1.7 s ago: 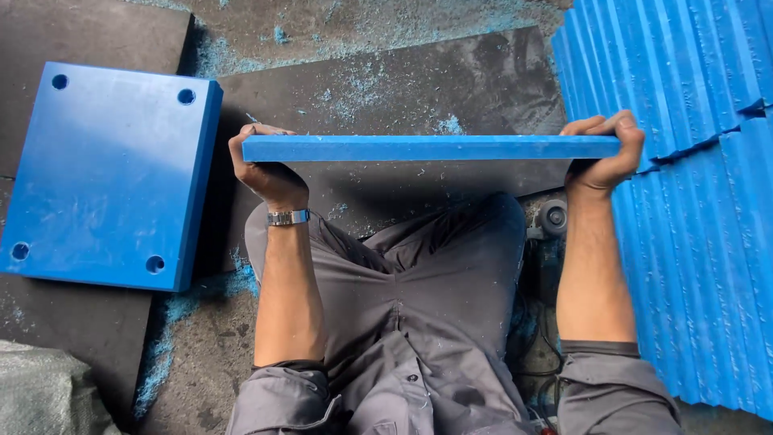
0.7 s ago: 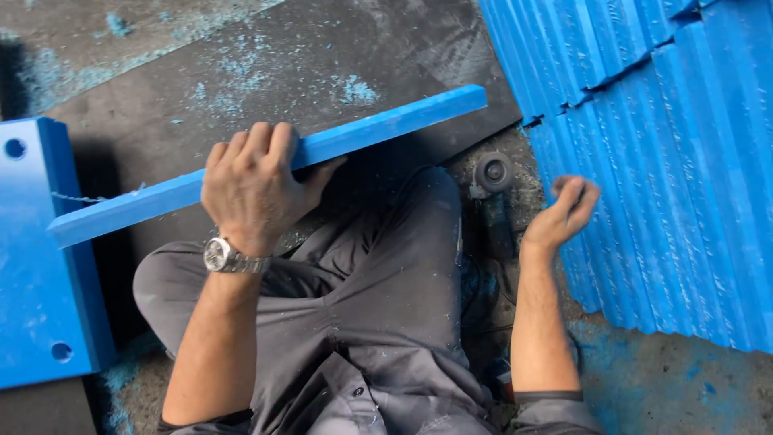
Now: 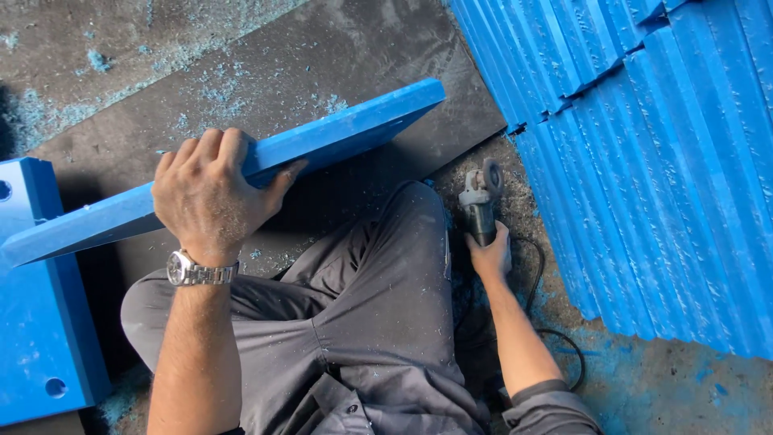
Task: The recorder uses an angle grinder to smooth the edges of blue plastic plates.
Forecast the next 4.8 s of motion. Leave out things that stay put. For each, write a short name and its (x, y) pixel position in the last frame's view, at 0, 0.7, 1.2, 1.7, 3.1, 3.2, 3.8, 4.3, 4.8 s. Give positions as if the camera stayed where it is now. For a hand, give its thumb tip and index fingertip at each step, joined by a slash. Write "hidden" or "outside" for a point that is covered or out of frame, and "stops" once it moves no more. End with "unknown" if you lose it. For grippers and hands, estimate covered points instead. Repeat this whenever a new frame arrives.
blue plastic plate: (236, 172) (233, 191) (243, 189) (248, 188) (240, 190) (242, 189) (256, 184) (267, 195) (275, 194)
angle grinder: (481, 208) (503, 222) (500, 188) (486, 194) (481, 221) (470, 219) (430, 221) (450, 210) (405, 231)
left hand: (293, 167)/(239, 161) (301, 188)/(249, 175) (304, 189)/(257, 180) (308, 191)/(258, 183) (256, 205)/(235, 167) (228, 213)/(190, 184) (171, 237)/(75, 230) (196, 254)/(102, 255) (202, 251)/(113, 254)
right hand: (468, 234)/(495, 220) (492, 272)/(484, 222) (484, 217)/(490, 183) (467, 224)/(472, 196) (476, 240)/(463, 216) (463, 235)/(454, 212) (421, 235)/(419, 205) (445, 220)/(442, 193) (389, 254)/(392, 235)

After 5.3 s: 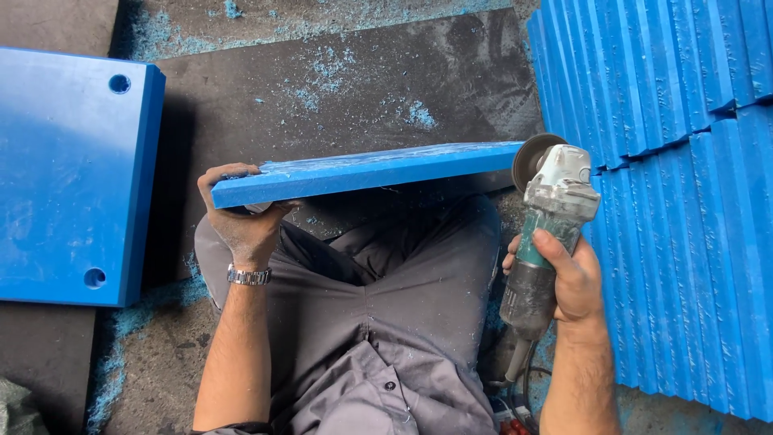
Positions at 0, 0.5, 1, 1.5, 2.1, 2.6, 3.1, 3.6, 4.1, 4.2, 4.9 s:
blue plastic plate: (386, 168) (388, 172) (396, 175) (397, 175) (387, 177) (390, 183) (391, 176) (403, 180) (402, 181) (396, 180) (392, 154)
angle grinder: (547, 232) (427, 244) (367, 252) (394, 252) (364, 255) (358, 264) (284, 298) (469, 279) (488, 282) (463, 275) (632, 282)
left hand: (306, 199)/(239, 172) (303, 197)/(244, 171) (295, 195)/(243, 176) (297, 195)/(247, 177) (290, 196)/(248, 179) (286, 199)/(251, 180) (283, 196)/(249, 180) (287, 204)/(253, 183) (292, 200)/(258, 183) (294, 199)/(254, 182) (294, 187)/(264, 164)
right hand: (534, 237)/(519, 234) (414, 263)/(417, 240) (356, 278)/(368, 247) (378, 271)/(384, 249) (346, 278)/(356, 248) (336, 289)/(346, 257) (265, 329)/(281, 288) (467, 284)/(451, 269) (488, 292)/(473, 266) (466, 292)/(452, 266) (647, 274)/(615, 266)

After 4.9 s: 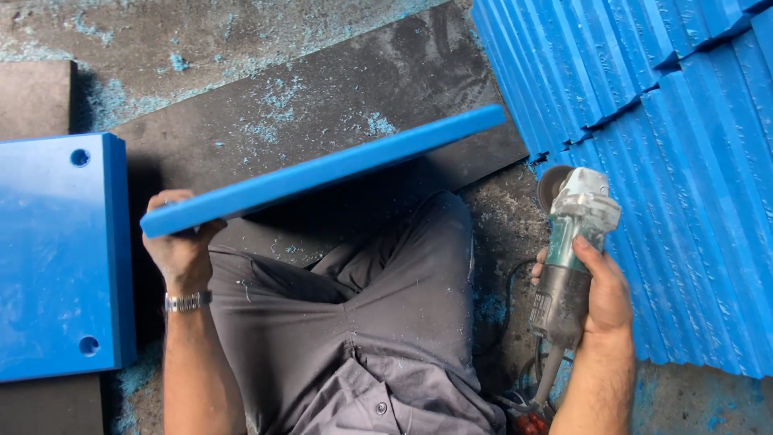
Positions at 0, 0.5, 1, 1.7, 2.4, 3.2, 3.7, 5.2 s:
blue plastic plate: (324, 170) (274, 82) (339, 125) (339, 160) (349, 161) (338, 164) (332, 164) (316, 173)
angle grinder: (571, 250) (552, 260) (549, 251) (538, 228) (542, 209) (442, 222) (466, 224) (302, 277)
left hand: (232, 221)/(195, 204) (342, 13)/(320, 11) (458, 82)/(454, 65) (263, 204)/(207, 177) (275, 218)/(227, 193) (275, 217)/(221, 191) (277, 218)/(219, 190) (245, 216)/(213, 200)
right hand: (581, 240)/(556, 237) (560, 249)/(538, 245) (559, 244)/(534, 235) (528, 251)/(519, 214) (520, 229)/(517, 199) (427, 266)/(430, 232) (439, 257)/(442, 235) (292, 331)/(304, 269)

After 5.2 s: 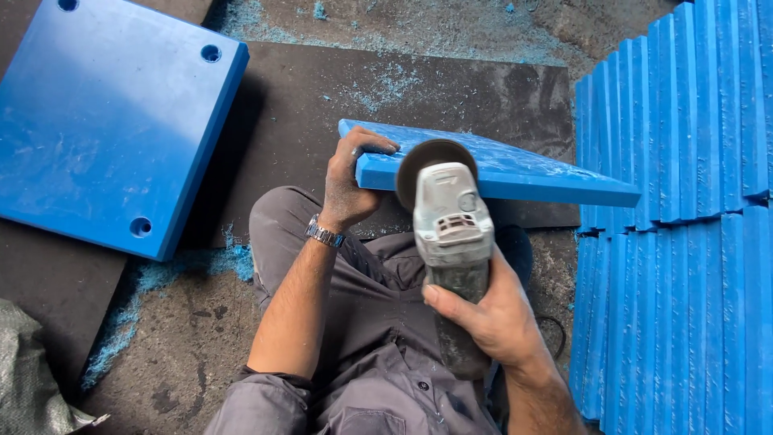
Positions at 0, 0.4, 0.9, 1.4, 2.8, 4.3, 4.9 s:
blue plastic plate: (489, 166) (488, 169) (486, 169) (489, 167) (483, 168) (453, 168) (479, 152)
angle grinder: (454, 251) (454, 258) (465, 259) (412, 279) (649, 306) (639, 335) (624, 335)
left hand: (397, 175)/(388, 149) (405, 180)/(389, 150) (402, 181)/(389, 150) (404, 183)/(387, 153) (404, 178)/(387, 145) (569, 175)/(582, 159) (465, 159)/(465, 126)
right hand: (433, 295)/(450, 245) (429, 297)/(445, 246) (435, 297)/(447, 260) (394, 311)/(397, 270) (658, 310)/(631, 281) (643, 340)/(624, 314) (628, 335)/(608, 309)

